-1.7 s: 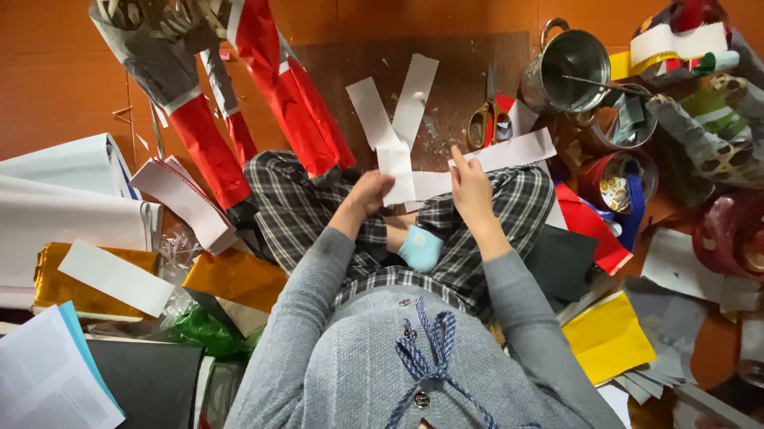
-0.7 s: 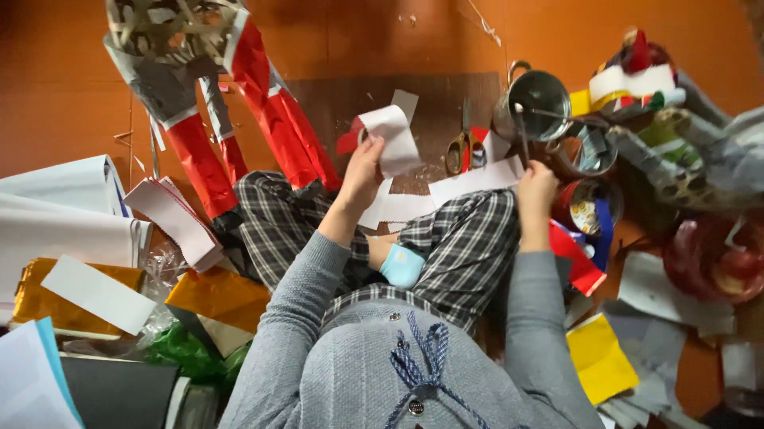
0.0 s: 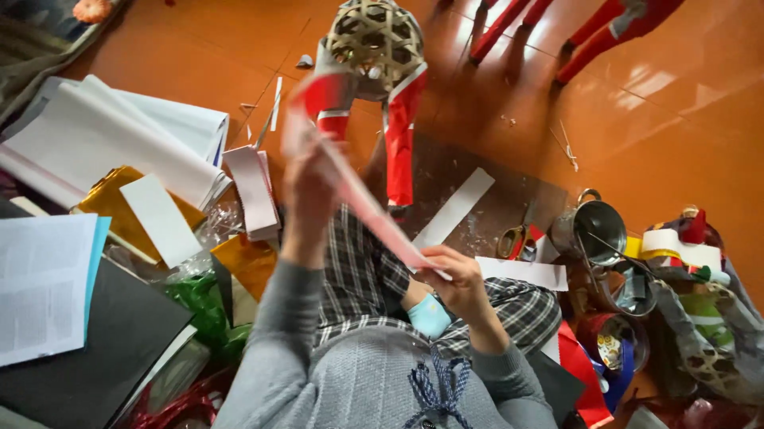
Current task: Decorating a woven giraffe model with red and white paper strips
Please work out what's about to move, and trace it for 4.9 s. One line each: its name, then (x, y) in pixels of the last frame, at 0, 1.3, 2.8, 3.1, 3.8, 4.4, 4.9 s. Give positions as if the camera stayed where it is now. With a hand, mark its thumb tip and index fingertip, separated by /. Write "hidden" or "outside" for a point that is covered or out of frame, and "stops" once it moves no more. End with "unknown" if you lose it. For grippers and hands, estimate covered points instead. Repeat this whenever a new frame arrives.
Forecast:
red and white paper strip: (353, 188) (383, 78) (343, 74) (339, 69) (338, 76) (340, 74) (347, 81)
left hand: (337, 178)/(328, 145) (320, 89)/(322, 95) (354, 91)/(354, 65) (330, 69)/(330, 69) (318, 64)/(320, 63) (326, 63)/(329, 70) (303, 51)/(317, 49)
right hand: (414, 269)/(415, 270) (411, 69)/(404, 69) (340, 51)/(349, 68) (352, 41)/(351, 59) (357, 63)/(381, 17) (347, 36)/outside (360, 49)/(386, 11)

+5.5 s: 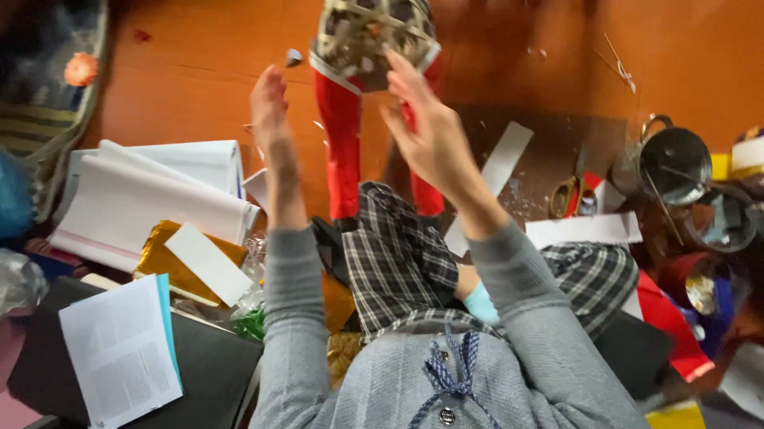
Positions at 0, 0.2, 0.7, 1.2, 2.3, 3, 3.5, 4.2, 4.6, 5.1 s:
red and white paper strip: (500, 167) (500, 167) (500, 167) (497, 178) (492, 184) (495, 176) (489, 184) (477, 212) (489, 213) (507, 171)
thin glue stick: (663, 205) (663, 205) (674, 186) (673, 168) (502, 195) (479, 261) (511, 243) (499, 176) (629, 161) (675, 190)
left hand: (271, 97)/(279, 75) (412, 294)/(434, 282) (465, 244)/(457, 222) (464, 235)/(459, 215) (481, 239)/(480, 235) (473, 214)/(472, 214) (465, 224)/(467, 225) (463, 252)/(462, 250) (470, 257)/(471, 248) (510, 185)/(502, 166)
right hand: (391, 110)/(398, 58) (491, 185)/(508, 162) (651, 207)/(660, 200) (677, 197)/(675, 189) (508, 226)/(505, 210) (493, 300)/(485, 282) (524, 282)/(517, 264) (508, 210)/(503, 190) (618, 200)/(618, 187) (508, 200)/(511, 196)

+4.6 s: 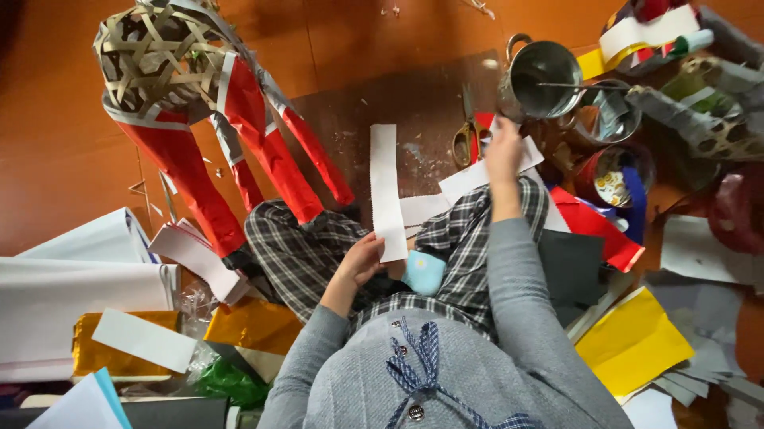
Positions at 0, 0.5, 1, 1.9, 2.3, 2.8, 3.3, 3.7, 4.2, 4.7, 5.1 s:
red and white paper strip: (386, 192) (377, 148) (275, 104) (189, 119) (199, 119) (182, 121) (209, 77) (220, 86) (230, 88) (245, 92) (236, 92)
thin glue stick: (495, 93) (554, 104) stops
left hand: (387, 238)/(389, 228) (380, 163)/(368, 146) (211, 134)/(230, 123) (200, 128)/(221, 117) (198, 130)/(222, 119) (193, 127)/(225, 123) (243, 122)/(209, 80) (248, 122)/(208, 86) (231, 116)/(203, 86) (187, 97)/(155, 71) (266, 219)/(252, 198)
right hand: (499, 134)/(496, 121) (382, 178)/(386, 172) (269, 115)/(276, 122) (185, 147)/(188, 144) (228, 145)/(228, 122) (219, 73)/(191, 75) (213, 66)/(223, 70) (237, 56)/(249, 68) (227, 51)/(225, 82) (287, 81)/(283, 83) (373, 207)/(376, 205)

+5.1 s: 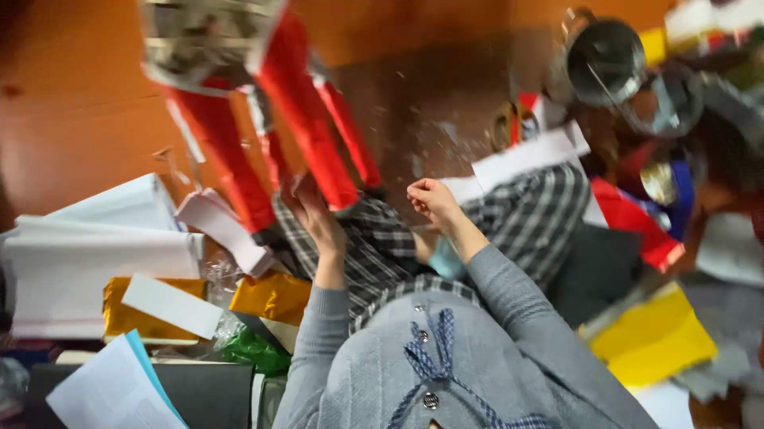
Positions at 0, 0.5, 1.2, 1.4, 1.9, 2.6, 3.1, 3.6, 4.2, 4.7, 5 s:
short red and white paper strip: (529, 156) (529, 156) (471, 138) (422, 141) (420, 159) (411, 150) (416, 144) (422, 168) (421, 174) (428, 131) (367, 95)
thin glue stick: (605, 92) (605, 92) (605, 92) (605, 92) (577, 88) (414, 128) (434, 219) (437, 161) (499, 86) (599, 102) (599, 102)
left hand: (305, 197)/(292, 174) (449, 189)/(451, 174) (468, 173)/(473, 177) (435, 175)/(426, 167) (418, 180)/(416, 177) (416, 194)/(418, 178) (415, 175)/(415, 173) (424, 194)/(424, 192) (425, 197)/(427, 193) (432, 138)/(423, 124) (333, 115)/(341, 110)
right hand: (406, 188)/(409, 186) (504, 181)/(497, 169) (467, 191)/(470, 184) (502, 155)/(499, 153) (583, 128)/(586, 105) (442, 167)/(430, 144) (454, 243)/(443, 228) (462, 203)/(454, 177) (517, 138)/(508, 120) (457, 144)/(466, 144) (397, 102)/(395, 113)

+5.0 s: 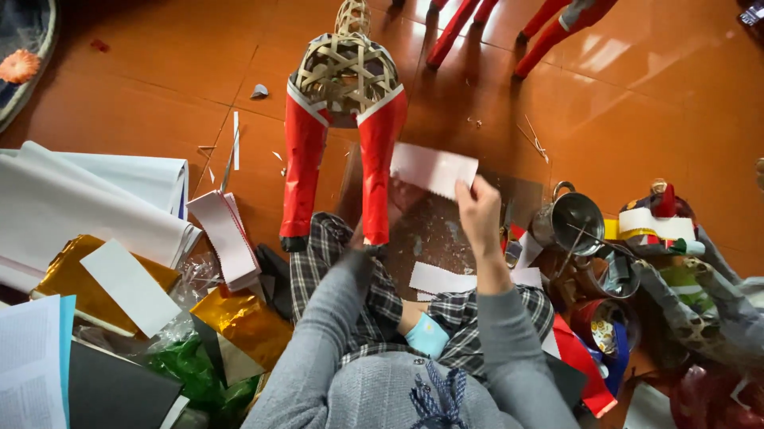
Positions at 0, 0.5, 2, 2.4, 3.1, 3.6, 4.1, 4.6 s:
short red and white paper strip: (432, 170) (404, 115) (391, 112) (385, 109) (379, 111) (381, 128) (380, 121) (380, 121)
left hand: (396, 175)/(402, 174) (343, 144)/(348, 151) (389, 121)/(378, 90) (405, 141)/(393, 103) (384, 141)/(388, 96) (412, 189)/(361, 152) (387, 221)/(359, 197) (427, 284)/(429, 271)
right hand: (458, 182)/(452, 190) (404, 116)/(406, 129) (391, 121)/(402, 95) (392, 100)/(409, 66) (394, 131)/(398, 126) (396, 124)/(402, 131) (408, 128)/(413, 129) (529, 288)/(539, 282)

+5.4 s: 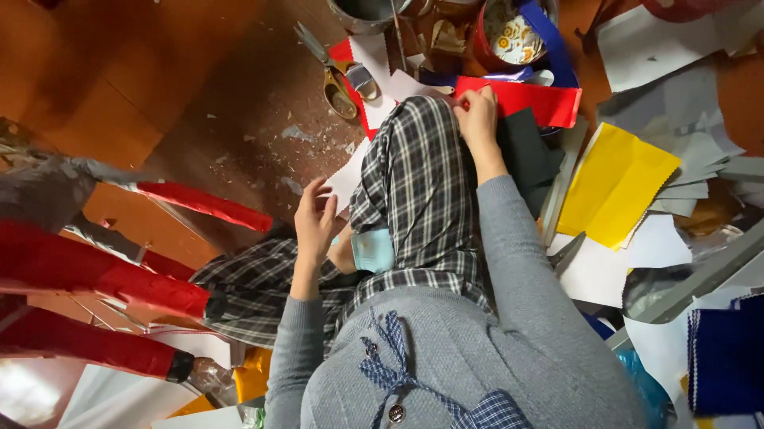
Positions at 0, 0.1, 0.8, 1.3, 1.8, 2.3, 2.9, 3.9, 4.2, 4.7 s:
short red and white paper strip: (420, 89) (446, 87) (378, 106) (325, 195) (296, 159) (297, 178) (279, 163) (284, 160) (287, 151) (291, 163)
thin glue stick: (398, 33) (398, 33) (398, 33) (398, 33) (398, 33) outside (334, 26) (265, 191) (309, 232) (261, 173)
left hand: (334, 197)/(327, 180) (347, 217)/(351, 199) outside (310, 237)/(287, 199) (309, 187)/(273, 153) (287, 192)/(293, 194) (290, 193)/(294, 191) (302, 204)/(303, 193) stops
right hand: (459, 104)/(460, 101) (475, 101)/(474, 96) (397, 138)/(389, 124) (330, 193)/(319, 193) (299, 165)/(301, 167) (391, 12)/outside (367, 68)/(362, 49) (315, 203)/(294, 191) (344, 243)/(336, 238) (313, 190)/(294, 176)

